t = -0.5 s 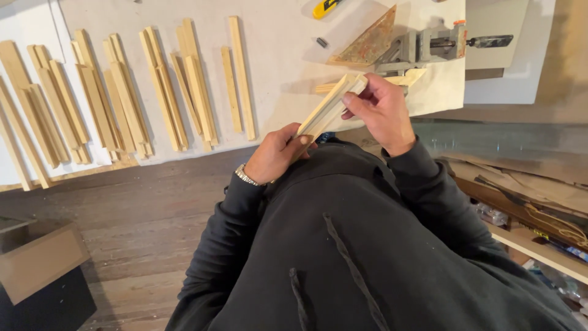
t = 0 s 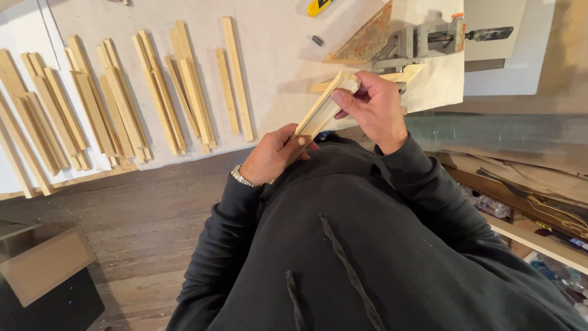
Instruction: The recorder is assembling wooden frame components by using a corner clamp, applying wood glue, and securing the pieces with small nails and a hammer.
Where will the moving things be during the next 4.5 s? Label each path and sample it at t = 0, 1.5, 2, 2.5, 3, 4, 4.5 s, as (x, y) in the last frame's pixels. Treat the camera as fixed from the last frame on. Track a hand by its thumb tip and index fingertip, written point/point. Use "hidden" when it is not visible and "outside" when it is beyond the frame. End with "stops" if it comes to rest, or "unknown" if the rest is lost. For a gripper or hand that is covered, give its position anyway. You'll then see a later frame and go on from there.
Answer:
mitered wooden frame piece: (312, 121) (312, 128) (305, 105) (269, 120) (271, 114) (305, 111) (308, 111)
white wood glue bottle: hidden hidden outside outside outside (474, 35) (475, 36)
left hand: (306, 135)/(312, 140) (302, 145)/(310, 147) (299, 125)/(292, 109) (270, 139)/(260, 130) (264, 133)/(258, 123) (290, 105)/(289, 102) (291, 105)/(290, 102)
right hand: (336, 93)/(333, 84) (336, 123)/(324, 90) (311, 108)/(302, 83) outside outside (492, 41)/outside (492, 43)/(494, 1)

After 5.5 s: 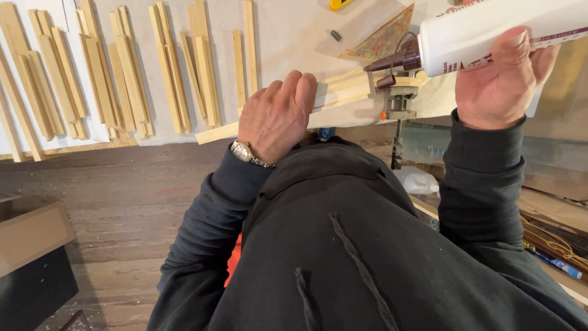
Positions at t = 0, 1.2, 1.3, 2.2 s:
white wood glue bottle: (496, 33) (513, 38) (558, 29) (504, 43)
right hand: (511, 42)/outside (558, 54)/(551, 24) (572, 60)/(566, 33) (519, 63)/(535, 25)

